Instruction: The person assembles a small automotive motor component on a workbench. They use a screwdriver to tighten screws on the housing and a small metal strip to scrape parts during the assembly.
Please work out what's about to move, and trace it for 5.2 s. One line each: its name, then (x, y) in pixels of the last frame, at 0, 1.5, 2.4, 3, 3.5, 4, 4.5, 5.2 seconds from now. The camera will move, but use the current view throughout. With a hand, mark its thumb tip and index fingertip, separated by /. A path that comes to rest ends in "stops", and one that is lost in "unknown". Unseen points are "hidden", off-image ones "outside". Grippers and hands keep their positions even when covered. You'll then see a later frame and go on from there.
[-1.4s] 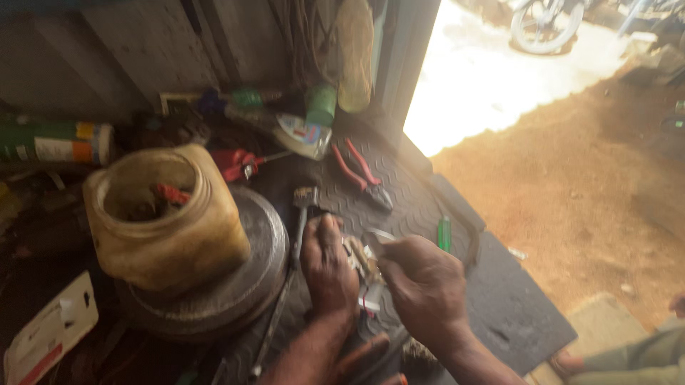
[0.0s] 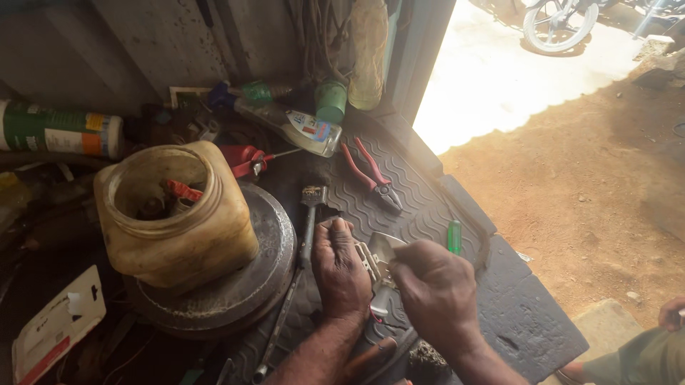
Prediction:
silver cylindrical ignition coil with bracket: (381, 267) (381, 270) (383, 261) (385, 274) (358, 245) (346, 255) stops
white ceramic resistor with metal terminals: (369, 263) (366, 256) (379, 248) (332, 320) (380, 284) (394, 345) (445, 304) (439, 324)
small flat metal strip: (386, 264) (444, 289) (448, 278) (440, 260) (396, 211) (499, 247) hidden hidden
green and yellow screwdriver: (454, 240) (454, 240) (454, 240) (454, 240) (454, 240) (454, 240) (454, 240) (451, 268)
left hand: (336, 222)/(351, 230) (339, 214)/(358, 224) (380, 212)/(379, 220) (315, 314)/(315, 302) (383, 294)/(365, 265) (404, 345)/(369, 329) (450, 307)/(440, 301) (442, 316)/(438, 316)
right hand: (393, 262)/(394, 254) (445, 285)/(454, 248) (454, 292)/(445, 275) (449, 267)/(442, 261) (396, 219)/(391, 213) (506, 260)/(492, 256) (524, 296)/(504, 286) (455, 261)/(446, 255)

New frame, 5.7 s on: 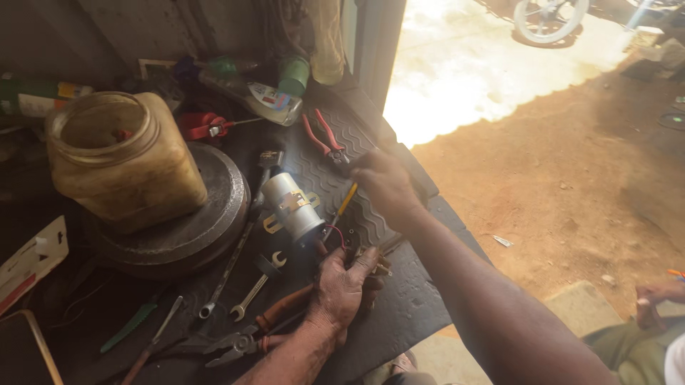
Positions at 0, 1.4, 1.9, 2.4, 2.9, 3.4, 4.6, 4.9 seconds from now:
white ceramic resistor with metal terminals: (377, 265) (372, 273) (378, 249) (384, 239) (383, 237) (376, 241) (378, 238) (378, 234)
small flat metal strip: hidden (409, 257) (422, 250) (413, 245) (401, 234) (390, 244) (389, 237) (387, 230)
left hand: (374, 250)/(378, 259) (370, 265)/(343, 252) (378, 257)/(375, 231) (382, 252)/(376, 229) (379, 250)/(371, 227) (378, 252)/(368, 237) (379, 249)/(372, 231) (382, 245)/(372, 232)
right hand: (357, 173)/(353, 169) (421, 261)/(420, 254) (430, 257)/(428, 248) (422, 255)/(423, 248) (409, 245)/(410, 232) (399, 249)/(398, 243) (402, 241)/(395, 237) (402, 240)/(395, 236)

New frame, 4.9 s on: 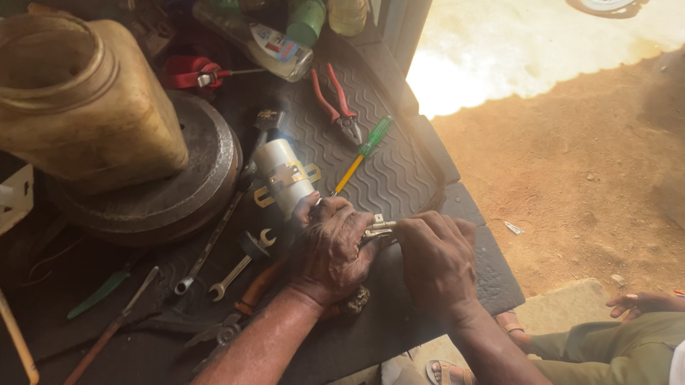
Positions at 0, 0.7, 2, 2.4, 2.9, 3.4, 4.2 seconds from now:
white ceramic resistor with metal terminals: (379, 228) (380, 229) (377, 233) (372, 228) (376, 235) (377, 237) (373, 241)
left hand: (382, 241)/(373, 224) (377, 243)/(374, 221) (375, 243)/(375, 223) (378, 238)/(371, 219) (370, 251)/(365, 227) (376, 250)/(371, 228) (380, 252)/(372, 231)
right hand: (406, 240)/(399, 235) (401, 239)/(395, 235) (405, 245)/(395, 245) (406, 243)/(396, 246) (410, 245)/(405, 237) (400, 245)/(396, 244) (388, 224)/(389, 223)

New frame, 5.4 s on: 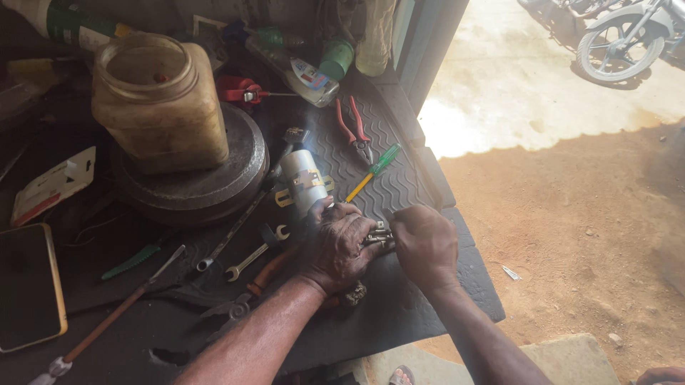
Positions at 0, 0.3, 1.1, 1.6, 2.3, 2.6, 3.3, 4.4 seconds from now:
right hand: (389, 219)/(393, 223) (390, 217)/(393, 220) (385, 220)/(389, 221) (393, 224)/(392, 221) (393, 234)/(388, 229) (391, 236)/(387, 231) (397, 235)/(389, 232) (399, 213)/(400, 212)

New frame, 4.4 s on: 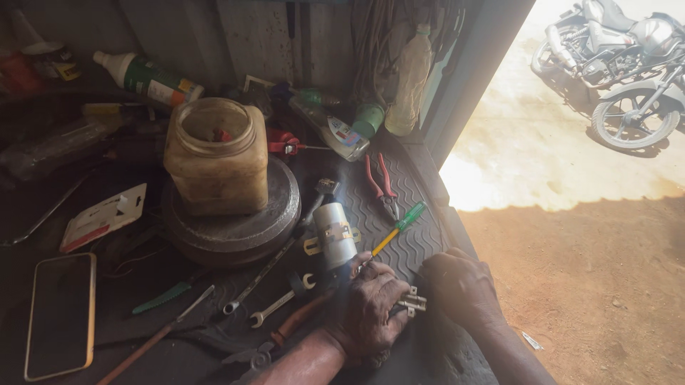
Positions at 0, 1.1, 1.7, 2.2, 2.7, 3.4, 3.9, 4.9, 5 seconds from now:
white ceramic resistor with metal terminals: (412, 303) (411, 308) (400, 311) stops
steel wool scrubber ball: (381, 361) (381, 361) (381, 361) (381, 361) (381, 361) (419, 301) (305, 232) (338, 225) (317, 240)
left hand: (406, 318)/(406, 294) (405, 323)/(402, 303) (405, 321)/(401, 301) (403, 325)/(406, 299) (333, 262)/(310, 233) (348, 270)/(310, 195) (340, 261)/(312, 196) (350, 280)/(316, 203) (346, 276)/(321, 203)
right hand: (427, 274)/(428, 273) (473, 322)/(470, 325) (412, 286)/(409, 283) (433, 332)/(433, 318) (445, 282)/(443, 270) (429, 323)/(431, 302) (327, 245)/(322, 232) (356, 230)/(349, 220) (343, 244)/(340, 245)

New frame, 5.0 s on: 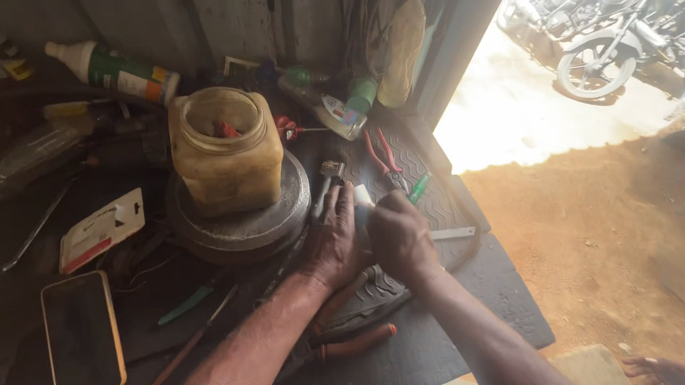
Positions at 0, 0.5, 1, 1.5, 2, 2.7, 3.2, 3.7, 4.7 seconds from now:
silver cylindrical ignition coil with bracket: (364, 209) (374, 218) (373, 223) (368, 214) (374, 215) (374, 227) (381, 221) (385, 217) (388, 220)
small flat metal strip: (453, 233) (453, 233) (453, 233) (453, 233) (453, 233) (432, 242) (467, 198) (390, 200) (403, 218)
steel wool scrubber ball: (364, 226) (402, 233) (397, 214) (377, 235) (392, 206) (393, 212) stops
left hand: (380, 256)/(346, 186) (387, 250)/(346, 186) (387, 250)/(349, 182) (388, 255)/(351, 184) (387, 258)/(350, 185) (388, 270)/(359, 180) (388, 265)/(363, 177) (398, 251)/(373, 173) (409, 255)/(375, 172)
right hand: (376, 226)/(373, 227) (394, 236)/(382, 234) (395, 215)/(399, 219) (378, 230)/(390, 229) (388, 207)/(394, 215) (450, 240)/(443, 238) (473, 204)/(466, 206) (404, 217)/(403, 210) (416, 222)/(411, 218)

